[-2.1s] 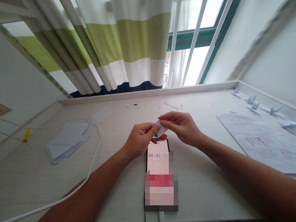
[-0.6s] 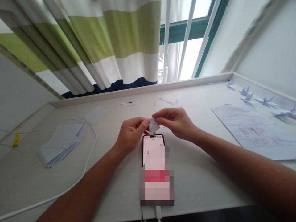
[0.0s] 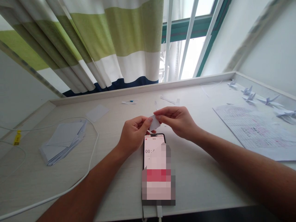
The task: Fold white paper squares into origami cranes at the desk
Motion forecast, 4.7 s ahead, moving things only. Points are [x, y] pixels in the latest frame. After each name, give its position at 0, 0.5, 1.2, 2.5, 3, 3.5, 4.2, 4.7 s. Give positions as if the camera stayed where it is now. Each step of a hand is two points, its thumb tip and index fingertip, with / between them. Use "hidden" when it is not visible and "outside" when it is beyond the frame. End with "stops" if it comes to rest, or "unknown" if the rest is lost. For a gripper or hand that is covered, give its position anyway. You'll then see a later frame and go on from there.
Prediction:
small folded white origami paper: [154, 123] [153, 123] [154, 122] [153, 116] [153, 116] [152, 119] stops

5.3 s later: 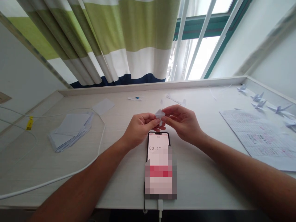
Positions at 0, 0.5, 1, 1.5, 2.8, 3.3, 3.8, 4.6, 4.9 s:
left hand: [165, 119]/[163, 122] [162, 117]/[160, 123] [166, 121]/[161, 123] [167, 123]/[164, 128] [165, 123]/[161, 126] [164, 118]/[159, 118] [161, 118]/[161, 114] stops

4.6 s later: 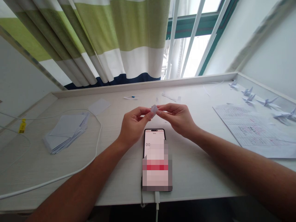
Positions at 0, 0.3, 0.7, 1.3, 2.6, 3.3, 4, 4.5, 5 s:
small folded white origami paper: [154, 110] [154, 112] [154, 110] [154, 112] [154, 114] [154, 116] [155, 116] [154, 115] [155, 118]
left hand: [155, 113]/[154, 112] [157, 114]/[155, 112] [156, 114]/[154, 113] [154, 116]/[155, 114] [155, 113]/[154, 110] [153, 116]/[151, 111] [160, 116]/[156, 118] [155, 113]/[154, 115] [156, 113]/[154, 112]
right hand: [155, 112]/[155, 110] [155, 115]/[156, 114] [154, 115]/[155, 110] [156, 116]/[153, 112] [155, 118]/[154, 117] [155, 115]/[156, 112] stops

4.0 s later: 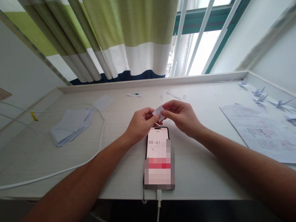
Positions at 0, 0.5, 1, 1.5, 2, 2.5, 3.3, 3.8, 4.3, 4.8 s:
left hand: [164, 114]/[161, 116] [160, 111]/[159, 113] [161, 111]/[158, 110] [158, 111]/[158, 110] [162, 113]/[158, 107] [162, 110]/[159, 109] [162, 114]/[159, 112] [161, 113]/[159, 114] [159, 109]/[159, 111] [161, 116]/[161, 112]

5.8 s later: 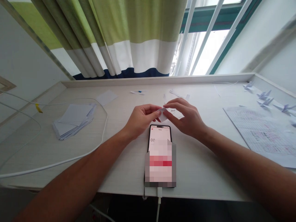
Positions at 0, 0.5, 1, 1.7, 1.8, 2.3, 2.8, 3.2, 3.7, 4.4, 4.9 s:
small folded white origami paper: [163, 114] [160, 108] [161, 107] [163, 110] [164, 112] [162, 114] [162, 113] [163, 113] [162, 115] [159, 113] [161, 108]
left hand: [164, 111]/[163, 109] [159, 110]/[162, 105] [165, 112]/[164, 103] [165, 112]/[164, 108] [165, 110]/[164, 109] [161, 116]/[161, 117] [167, 116]/[164, 112] [163, 113]/[163, 112] [165, 114]/[163, 111] [162, 109]/[164, 106] [167, 112]/[158, 109]
right hand: [165, 112]/[162, 108] [165, 115]/[161, 115] [165, 113]/[165, 113] [165, 108]/[166, 109] [164, 109]/[166, 111] [160, 116]/[160, 116] [161, 113]/[162, 115] [161, 112]/[164, 117] [162, 111]/[165, 117] [165, 117]/[161, 116] [166, 112]/[166, 111]

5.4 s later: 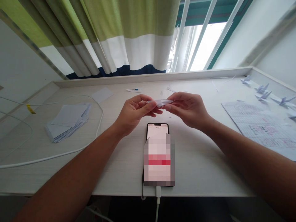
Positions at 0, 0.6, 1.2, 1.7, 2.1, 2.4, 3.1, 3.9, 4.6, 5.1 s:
small folded white origami paper: [161, 103] [160, 104] [158, 104] [158, 110] [157, 112] [158, 113] [159, 116] [157, 110] [157, 109] [161, 108]
left hand: [158, 101]/[154, 103] [159, 103]/[154, 104] [160, 105]/[150, 106] [160, 105]/[159, 107] [161, 107]/[158, 107] [162, 109]/[160, 109] [165, 112]/[160, 114] [160, 106]/[155, 110] [166, 113]/[162, 101] [163, 111]/[156, 112]
right hand: [164, 108]/[166, 104] [165, 104]/[169, 103] [165, 103]/[164, 102] [163, 106]/[164, 106] [160, 108]/[161, 109] [159, 109]/[162, 112] [158, 112]/[162, 115] [164, 105]/[164, 103] [162, 110]/[164, 110] [164, 112]/[168, 111]

